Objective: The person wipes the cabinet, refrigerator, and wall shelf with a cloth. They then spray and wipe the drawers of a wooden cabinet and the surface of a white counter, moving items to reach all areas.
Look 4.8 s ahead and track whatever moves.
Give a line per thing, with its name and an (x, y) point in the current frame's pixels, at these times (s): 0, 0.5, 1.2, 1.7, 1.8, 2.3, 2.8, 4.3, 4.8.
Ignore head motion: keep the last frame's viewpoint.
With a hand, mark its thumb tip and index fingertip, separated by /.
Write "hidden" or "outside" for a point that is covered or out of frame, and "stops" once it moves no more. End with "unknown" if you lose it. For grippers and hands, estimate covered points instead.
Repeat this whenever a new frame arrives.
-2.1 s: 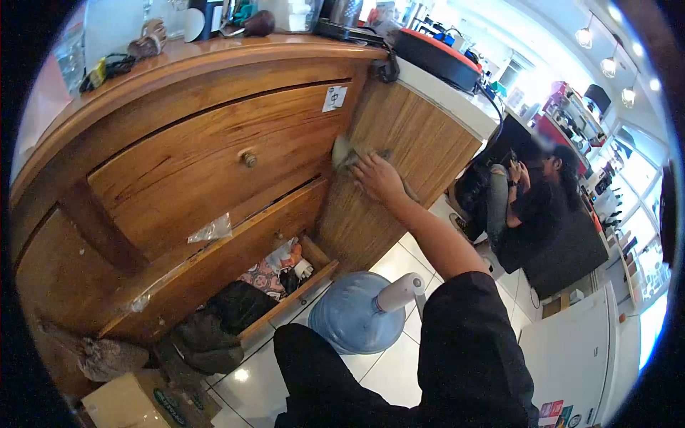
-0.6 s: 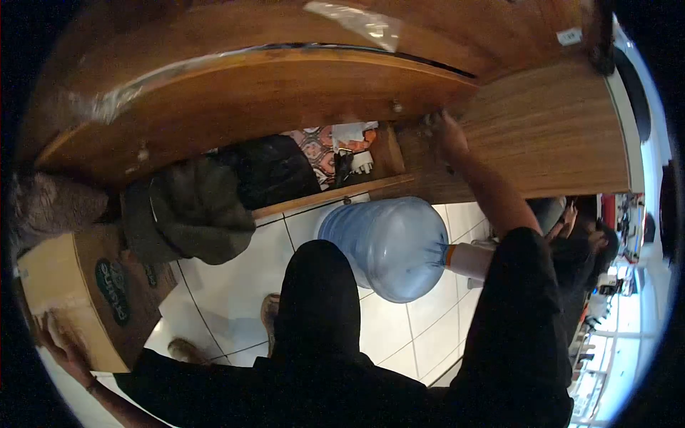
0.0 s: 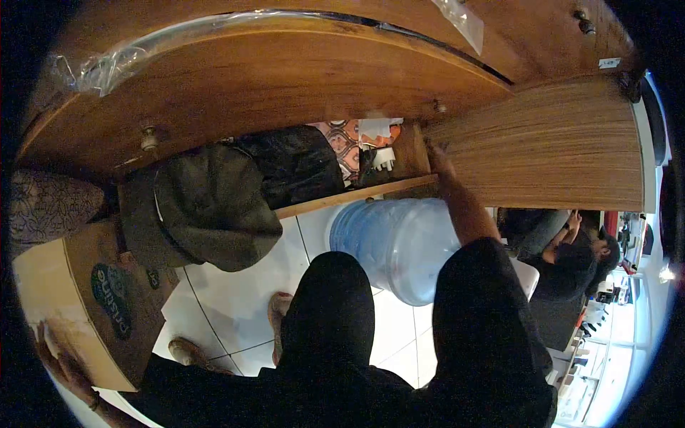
olive green cloth: (432, 150) (482, 143) outside hidden hidden hidden hidden hidden hidden
clear spray bottle with white trigger: hidden hidden hidden hidden hidden hidden hidden (95, 357) (99, 410)
right hand: (424, 160)/(422, 149) (489, 151)/(481, 142) outside unknown

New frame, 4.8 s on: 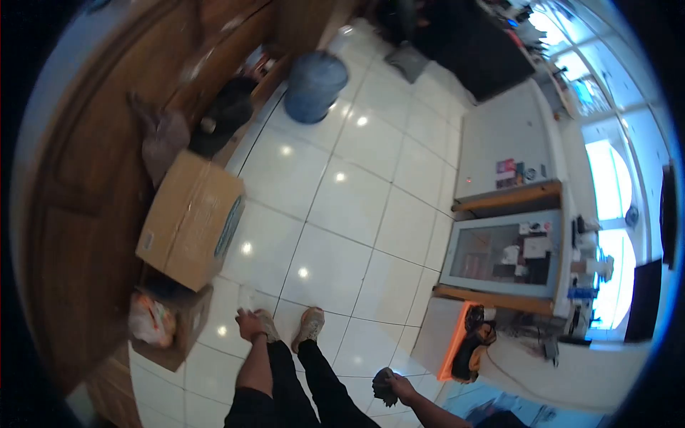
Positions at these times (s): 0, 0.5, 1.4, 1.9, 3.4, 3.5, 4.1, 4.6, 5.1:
olive green cloth: (384, 386) (456, 376) (580, 203) (579, 170) (577, 161) (577, 159) (573, 154) (576, 165) (564, 170)
clear spray bottle with white trigger: (248, 305) (413, 329) (604, 183) (599, 157) (564, 123) (561, 123) (569, 127) (563, 114) (563, 113)
left hand: (250, 311)/(243, 310) (405, 316)/(396, 306) (601, 185)/(593, 176) (595, 167)/(592, 161) (563, 132)/(560, 132) (561, 133)/(557, 132) (569, 133)/(568, 133) (563, 121)/(562, 121) (561, 117)/(561, 120)
right hand: (387, 379)/(382, 376) (465, 369)/(460, 365) (579, 195)/(577, 193) (581, 160)/(575, 167) (579, 164)/(576, 169) (579, 162)/(576, 167) (576, 158)/(573, 163) (580, 166)/(579, 173) (558, 158)/(563, 168)

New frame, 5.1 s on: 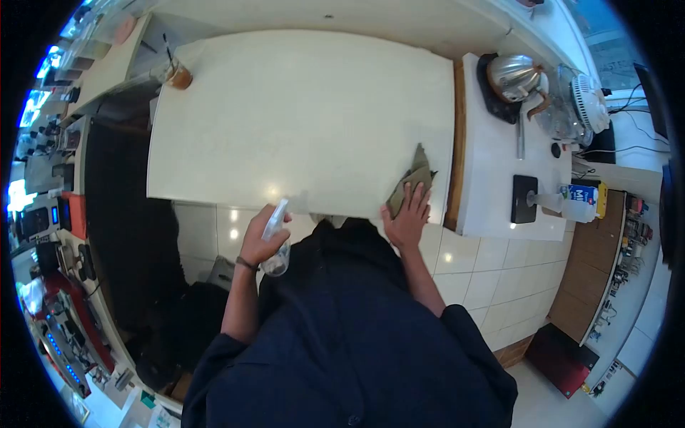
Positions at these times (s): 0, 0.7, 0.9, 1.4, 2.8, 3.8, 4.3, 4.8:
olive green cloth: (413, 182) (433, 125) (431, 186) (437, 59) (412, 73) (380, 76) (359, 88) (333, 172)
clear spray bottle with white trigger: (275, 242) (306, 236) (309, 228) (313, 264) (335, 276) (288, 279) (282, 285) (261, 306)
left hand: (284, 232)/(285, 221) (309, 231)/(307, 217) (312, 223)/(309, 208) (313, 259)/(310, 246) (338, 273)/(330, 256) (292, 275)/(288, 261) (286, 283)/(283, 270) (263, 302)/(260, 290)
right hand: (391, 205)/(409, 183) (417, 135)/(438, 115) (414, 195)/(437, 173) (423, 64)/(440, 54) (396, 74)/(407, 56) (365, 84)/(375, 62) (341, 97)/(352, 73) (324, 186)/(323, 155)

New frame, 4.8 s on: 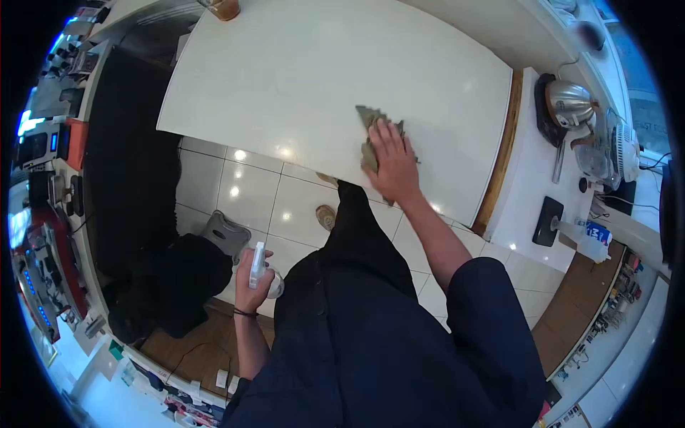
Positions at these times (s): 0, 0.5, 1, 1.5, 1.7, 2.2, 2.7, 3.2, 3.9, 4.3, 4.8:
olive green cloth: (382, 141) (402, 16) (348, 107) (344, 52) (360, 5) (306, 71) (277, 106) outside (235, 129) (277, 10) (264, 24)
clear spray bottle with white trigger: (267, 276) (256, 237) (260, 276) (248, 253) (242, 240) (236, 277) (224, 273) (198, 243) (203, 276) (187, 245) (194, 248)
left hand: (269, 272)/(268, 257) (260, 233)/(257, 219) (262, 272)/(258, 257) (250, 250)/(244, 234) (241, 239)/(235, 222) (237, 275)/(230, 258) (223, 269)/(215, 252) (196, 240)/(189, 227) (202, 269)/(195, 257) (187, 242)/(181, 227) (194, 245)/(190, 232)
right hand: (368, 154)/(376, 121) (386, 8)/outside (335, 129)/(341, 96) (330, 68)/(338, 39) (345, 9)/outside (294, 87)/(298, 58) (274, 127)/(267, 94) outside (243, 152)/(228, 125) (269, 18)/outside (255, 35)/(260, 13)

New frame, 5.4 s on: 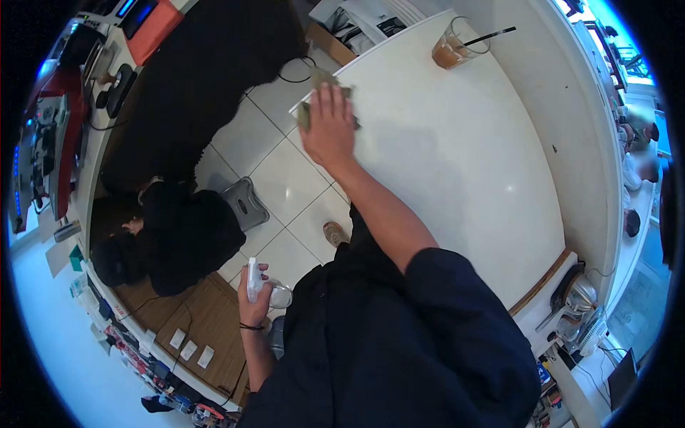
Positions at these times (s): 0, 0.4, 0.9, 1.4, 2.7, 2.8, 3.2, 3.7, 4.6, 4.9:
olive green cloth: (323, 104) (399, 76) (487, 72) (476, 32) (449, 365) (472, 381) (511, 366) (526, 358) (550, 338) (547, 334)
clear spray bottle with white trigger: (268, 289) (276, 266) (290, 237) (299, 231) (338, 334) (350, 341) (373, 340) (407, 361) (414, 359) (413, 356)
left hand: (269, 285)/(264, 267) (278, 262)/(273, 239) (293, 233)/(289, 214) (303, 230)/(298, 207) (349, 332)/(357, 322) (359, 338)/(367, 329) (381, 335)/(386, 326) (412, 356)/(416, 347) (417, 355)/(422, 346) (416, 353)/(421, 343)
right hand: (305, 123)/(321, 92) (373, 89)/(393, 63) (469, 76)/(479, 53) (462, 48)/(467, 27) (462, 349)/(459, 338) (476, 364)/(477, 353) (495, 342)/(513, 343) (508, 338)/(524, 337) (540, 313)/(550, 315) (529, 314)/(544, 311)

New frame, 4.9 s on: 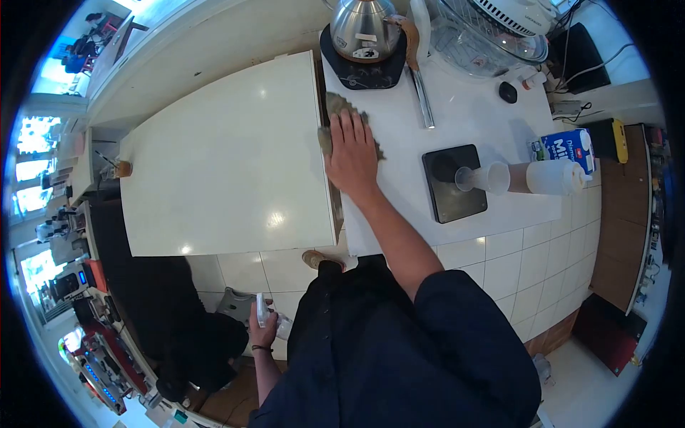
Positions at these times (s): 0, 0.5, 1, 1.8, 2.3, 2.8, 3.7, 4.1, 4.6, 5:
olive green cloth: (344, 126) (378, 194) (394, 236) (394, 274) (394, 274) (394, 274) (394, 274) (394, 254) (462, 234) (464, 215)
clear spray bottle with white trigger: (272, 319) (278, 324) (286, 325) (294, 333) (305, 323) (304, 323) (292, 321) (292, 315) (287, 308) (315, 290)
black digital scale: (454, 183) (454, 183) (454, 183) (453, 181) (434, 175) (403, 159) (363, 127) stops
clear plastic measuring jigger: (483, 178) (483, 178) (483, 178) (479, 178) (459, 172) (424, 148) (378, 108) stops
left hand: (275, 313)/(269, 302) (279, 318)/(274, 308) (288, 319)/(284, 309) (297, 328)/(291, 319) (309, 317)/(303, 308) (309, 319)/(303, 309) (300, 318)/(294, 309) (300, 315)/(296, 305) (296, 308)/(295, 298) (322, 295)/(322, 284)
right hand: (331, 148)/(338, 116) (361, 212)/(370, 179) (371, 236)/(384, 206) (433, 212)/(491, 192) (417, 209)/(466, 179) (383, 197)/(433, 163) (337, 161)/(397, 129) (363, 246)/(377, 215) (424, 212)/(451, 193) (427, 202)/(443, 181)

